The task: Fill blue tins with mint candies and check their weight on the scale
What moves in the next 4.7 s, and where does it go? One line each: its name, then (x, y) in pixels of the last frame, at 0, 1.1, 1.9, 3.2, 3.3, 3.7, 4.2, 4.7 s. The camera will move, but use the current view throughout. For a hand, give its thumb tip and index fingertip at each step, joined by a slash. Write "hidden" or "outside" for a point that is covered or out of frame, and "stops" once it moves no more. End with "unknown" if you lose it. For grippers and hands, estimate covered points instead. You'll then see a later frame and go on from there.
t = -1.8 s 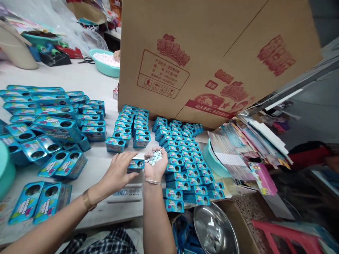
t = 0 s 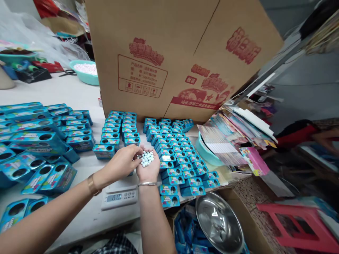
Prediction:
blue mint tin: (123, 168) (123, 168) (127, 168) (135, 149) stops
blue mint tin: (13, 215) (13, 215) (13, 215) (13, 215) (13, 215) (13, 215) (19, 239) (123, 163)
blue mint tin: (35, 210) (35, 210) (35, 210) (35, 210) (35, 210) (35, 210) (33, 247) (123, 174)
handful of pale blue mint candies: (147, 159) (160, 160) (159, 159) outside outside (32, 156) (142, 167) (165, 166)
left hand: (140, 159)/(143, 157) (114, 138)/(115, 139) (125, 172)/(131, 163) unknown
right hand: (151, 149)/(151, 151) (164, 152)/(165, 154) (163, 152)/(165, 154) outside outside (31, 146)/(24, 152) (141, 160)/(143, 163) (165, 159)/(166, 163)

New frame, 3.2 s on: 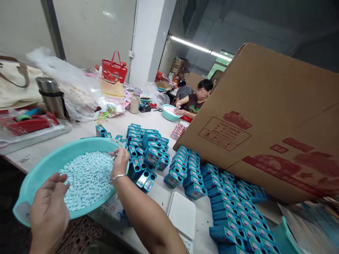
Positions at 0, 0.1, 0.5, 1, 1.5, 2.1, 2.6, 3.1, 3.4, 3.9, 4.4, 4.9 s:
blue mint tin: (133, 196) (133, 196) (133, 196) (139, 214) (195, 198) (195, 201) (195, 201) (195, 201) (195, 201) (195, 197) (209, 208) (205, 201)
blue mint tin: (142, 201) (142, 201) (142, 201) (145, 228) (197, 211) (193, 213) (156, 207) stops
handful of pale blue mint candies: (124, 158) (117, 154) (164, 164) (219, 218) (246, 236) (238, 232) (238, 228) (232, 219) (231, 219) (220, 216) (220, 215) (225, 219)
left hand: (65, 182)/(60, 171) (71, 187)/(64, 174) (139, 223)/(122, 195) (147, 228)/(145, 200) (194, 214)/(204, 204) (184, 216)/(193, 206) (152, 216)/(154, 197) (180, 220)/(177, 194) (200, 208)/(198, 187) (209, 206)/(203, 194) (221, 215)/(224, 208) (217, 211)/(212, 199)
right hand: (120, 149)/(118, 151) (121, 150)/(118, 151) (164, 157)/(165, 161) (219, 209)/(221, 214) (246, 227)/(248, 233) (238, 223)/(241, 228) (240, 218)/(242, 224) (234, 211)/(235, 214) (235, 214)/(236, 216) (226, 214)/(225, 214) (223, 209)/(224, 211) (228, 212)/(231, 214)

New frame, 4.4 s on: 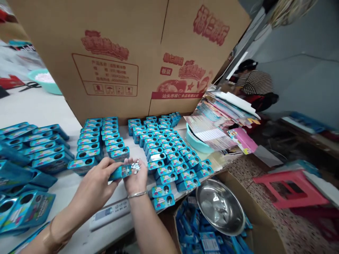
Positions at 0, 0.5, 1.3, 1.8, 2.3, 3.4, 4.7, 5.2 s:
blue mint tin: (122, 171) (113, 171) (107, 185) (107, 185) (107, 185) (107, 185) (99, 183) (72, 180)
handful of pale blue mint candies: (135, 167) (138, 168) (144, 167) (141, 168) (127, 169) (128, 171) (144, 167) (141, 168)
left hand: (121, 176)/(125, 165) (114, 177)/(113, 166) outside (68, 211)/(66, 186) (115, 174)/(121, 170) (110, 174)/(115, 171) (90, 188)/(97, 179) (62, 179)/(73, 175)
right hand: (138, 160)/(137, 162) (141, 159)/(141, 161) (144, 158)/(145, 161) (143, 158)/(142, 161) (131, 160)/(128, 161) (131, 161)/(131, 163) (145, 157)/(146, 158) (142, 158)/(143, 159)

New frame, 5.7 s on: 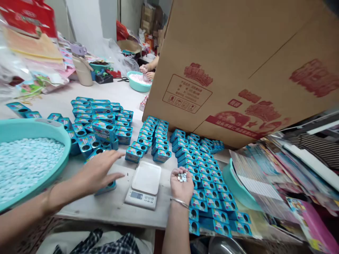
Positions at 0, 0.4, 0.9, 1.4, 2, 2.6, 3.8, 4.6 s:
blue mint tin: (104, 186) (122, 174) (152, 169) (152, 169) (152, 169) (163, 165) (155, 171) (155, 171)
handful of pale blue mint candies: (182, 177) (179, 176) (186, 180) (181, 172) (177, 170) (173, 172) (190, 181) (192, 182)
left hand: (122, 174)/(126, 156) (119, 178)/(128, 169) (145, 168)/(139, 142) (103, 187)/(107, 172) (144, 176)/(145, 157) (166, 167)/(173, 159) (149, 176)/(147, 154) (155, 173)/(156, 152)
right hand: (185, 170)/(186, 171) (182, 169)/(183, 171) (190, 172)/(189, 175) (185, 165)/(184, 167) (182, 163)/(181, 164) (178, 165)/(177, 166) (194, 174)/(195, 175) (196, 175)/(197, 177)

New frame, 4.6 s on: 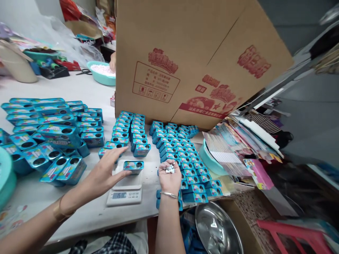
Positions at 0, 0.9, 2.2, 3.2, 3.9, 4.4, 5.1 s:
blue mint tin: (133, 167) (133, 167) hidden (150, 154) stops
blue mint tin: hidden hidden hidden hidden hidden (156, 122) (133, 172)
handful of pale blue mint candies: (170, 169) (163, 165) (156, 165) (178, 170) (195, 179) (200, 178) (183, 177)
left hand: (129, 170)/(128, 148) (148, 158)/(153, 153) (154, 162)/(160, 159) (155, 156)/(159, 155) (157, 130)/(162, 119) (156, 125)/(159, 116) (124, 176)/(142, 158)
right hand: (173, 161)/(174, 162) (166, 158)/(167, 158) (159, 156)/(159, 155) (182, 165)/(184, 164) (198, 174)/(202, 172) (202, 173)/(206, 173) (187, 169)/(189, 170)

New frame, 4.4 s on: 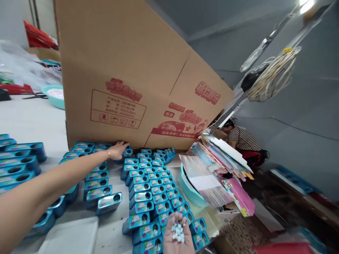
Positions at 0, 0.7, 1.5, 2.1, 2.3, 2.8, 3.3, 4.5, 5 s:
blue mint tin: (125, 152) outside (60, 247) (60, 247) (60, 245) (71, 244) (72, 242) (68, 244) (67, 244)
handful of pale blue mint candies: (178, 232) (148, 247) (125, 237) (112, 231) (108, 227) (74, 238) hidden hidden hidden
left hand: (125, 156)/(130, 144) outside/(85, 223) unknown
right hand: (180, 221)/(184, 220) (154, 228)/(156, 231) (133, 218)/(131, 223) (122, 213)/(120, 216) (117, 208)/(114, 212) (102, 209)/(94, 213) (111, 204)/(107, 209) (102, 211)/(94, 213) (98, 217)/(82, 225)

